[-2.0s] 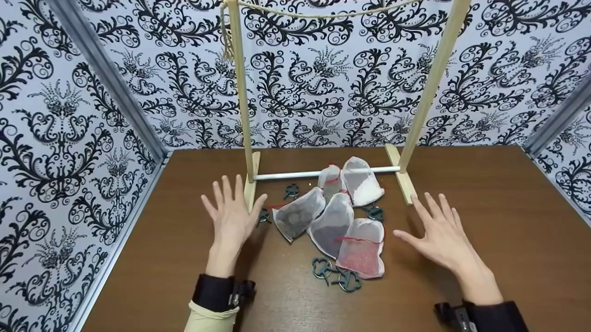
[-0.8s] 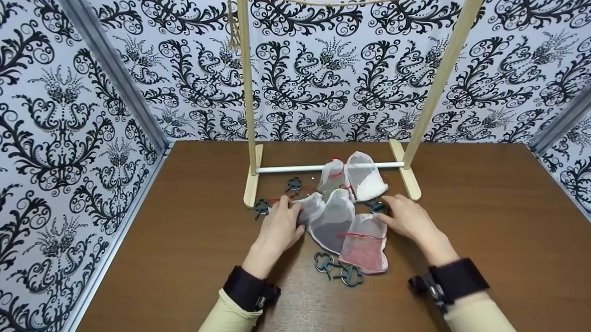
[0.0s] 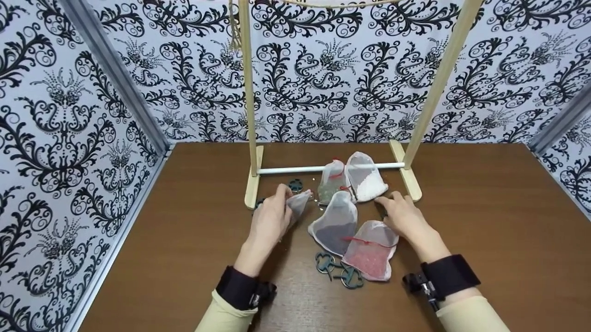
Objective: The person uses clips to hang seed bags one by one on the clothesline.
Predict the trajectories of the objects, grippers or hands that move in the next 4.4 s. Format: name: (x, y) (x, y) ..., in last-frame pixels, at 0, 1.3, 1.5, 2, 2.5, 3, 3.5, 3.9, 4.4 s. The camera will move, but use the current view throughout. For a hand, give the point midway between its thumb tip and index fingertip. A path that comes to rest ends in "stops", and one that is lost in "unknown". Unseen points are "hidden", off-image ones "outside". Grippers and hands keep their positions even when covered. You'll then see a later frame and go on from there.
mesh bag of large brown seeds: (297, 207) (292, 209) (297, 204) (298, 161) (296, 98) (288, 61) (301, 62) (307, 70) (306, 71)
dark green spring clip: hidden (389, 196) (379, 186) (352, 146) (337, 51) outside (313, 20) (311, 27) (311, 27)
left hand: (290, 203) (293, 197) (296, 189) (299, 145) (292, 74) (279, 35) (291, 32) (291, 45) (304, 95)
right hand: (385, 212) (386, 199) (379, 187) (356, 144) (350, 44) outside (318, 13) (327, 35) (345, 128)

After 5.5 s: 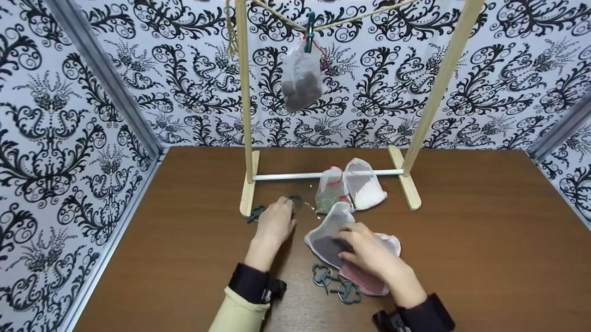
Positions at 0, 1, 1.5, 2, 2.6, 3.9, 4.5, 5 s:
mesh bag of fine dark seeds: (329, 236) (326, 237) (327, 237) (330, 247) (330, 247) (333, 239) (333, 221) (337, 175)
dark green spring clip: (295, 201) (298, 231) (299, 223) (327, 219) (334, 213) (356, 215) (364, 212) (383, 156)
left hand: (296, 217) (296, 231) (303, 225) (328, 221) (333, 220) (333, 230) (335, 215) (339, 162)
right hand: (339, 248) (334, 253) (336, 251) (341, 226) (347, 218) (368, 216) (379, 212) (398, 158)

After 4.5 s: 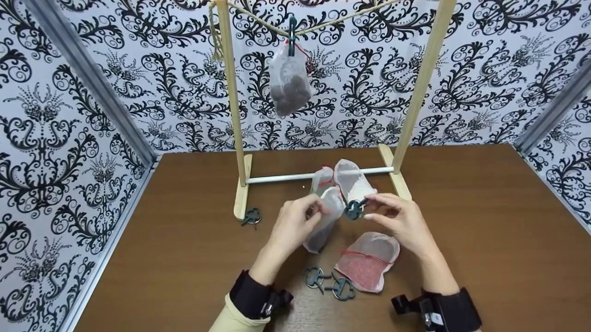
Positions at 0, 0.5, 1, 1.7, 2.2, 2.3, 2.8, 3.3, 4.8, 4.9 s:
mesh bag of fine dark seeds: (324, 219) (326, 174) (330, 101) (337, 62) (336, 62) (338, 63) (338, 76) stops
dark green spring clip: (355, 209) (370, 153) (374, 66) (354, 12) (355, 24) (353, 28) (351, 35) (348, 30) stops
left hand: (326, 213) (327, 161) (323, 91) (326, 50) (325, 36) (328, 36) (331, 53) (329, 122) (314, 267) (315, 261)
right hand: (368, 209) (384, 155) (385, 63) outside (359, 13) (355, 18) (358, 36) (370, 100) (336, 225) (333, 228)

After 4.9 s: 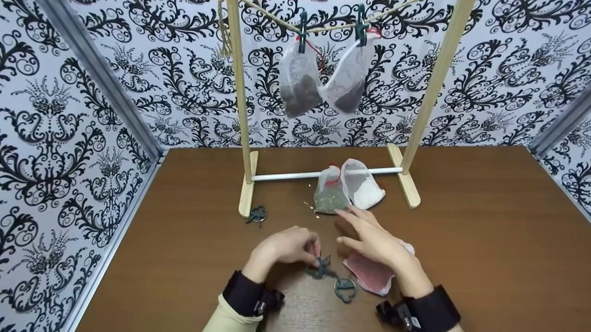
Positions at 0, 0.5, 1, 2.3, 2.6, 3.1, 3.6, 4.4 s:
mesh bag of green seeds: (330, 191) (330, 191) (330, 191) (324, 219) (327, 227) (325, 228) (323, 232) (324, 218)
dark green spring clip: (320, 267) (336, 224) (343, 228) (364, 219) (366, 217) (370, 222) (363, 221) (359, 213)
left hand: (320, 262) (333, 223) (343, 228) (320, 224) (321, 218) (322, 214) (321, 213) (324, 205)
right hand: (339, 229) (344, 226) (352, 231) (374, 222) (379, 216) (380, 217) (373, 227) (370, 215)

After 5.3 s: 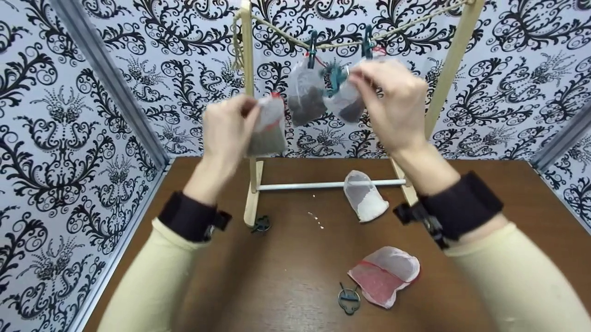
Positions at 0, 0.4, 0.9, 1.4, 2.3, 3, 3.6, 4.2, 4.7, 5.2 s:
mesh bag of green seeds: (267, 127) (273, 89) (283, 79) (284, 90) (287, 96) stops
mesh bag of white seeds: (366, 196) (366, 196) (366, 196) (366, 196) (366, 196) (362, 196) (345, 226) (349, 234) stops
dark green spring clip: (336, 78) (315, 30) (306, 39) (302, 51) stops
dark green spring clip: (261, 224) (261, 224) (261, 224) (261, 224) (261, 224) (269, 224) (294, 228) (337, 215) (348, 221) (351, 223)
left hand: (261, 107) (264, 63) (279, 52) (283, 63) (289, 124) (267, 232) (301, 231) (342, 215) (345, 219) (347, 221)
right hand: (352, 75) (325, 24) (309, 29) (303, 47) (346, 100) (372, 218) (357, 251) (356, 227) (358, 228) (366, 228)

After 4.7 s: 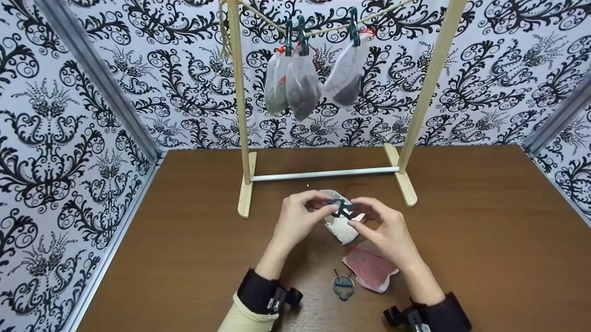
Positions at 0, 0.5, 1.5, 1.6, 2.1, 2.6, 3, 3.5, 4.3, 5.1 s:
mesh bag of white seeds: (343, 222) (343, 222) (335, 209) (335, 209) (352, 196) (376, 121) (394, 80) (396, 43) (388, 60) (388, 60)
dark green spring clip: (342, 208) (344, 211) (361, 224) (360, 225) (381, 181) (422, 58) outside (407, 10) (385, 23) (385, 23)
left hand: (338, 206) (341, 208) (324, 203) (324, 200) (351, 177) (369, 95) (386, 48) (379, 14) (405, 90) unknown
right hand: (352, 215) (359, 215) (368, 230) (368, 228) (392, 183) (432, 56) outside outside (422, 63) (368, 260)

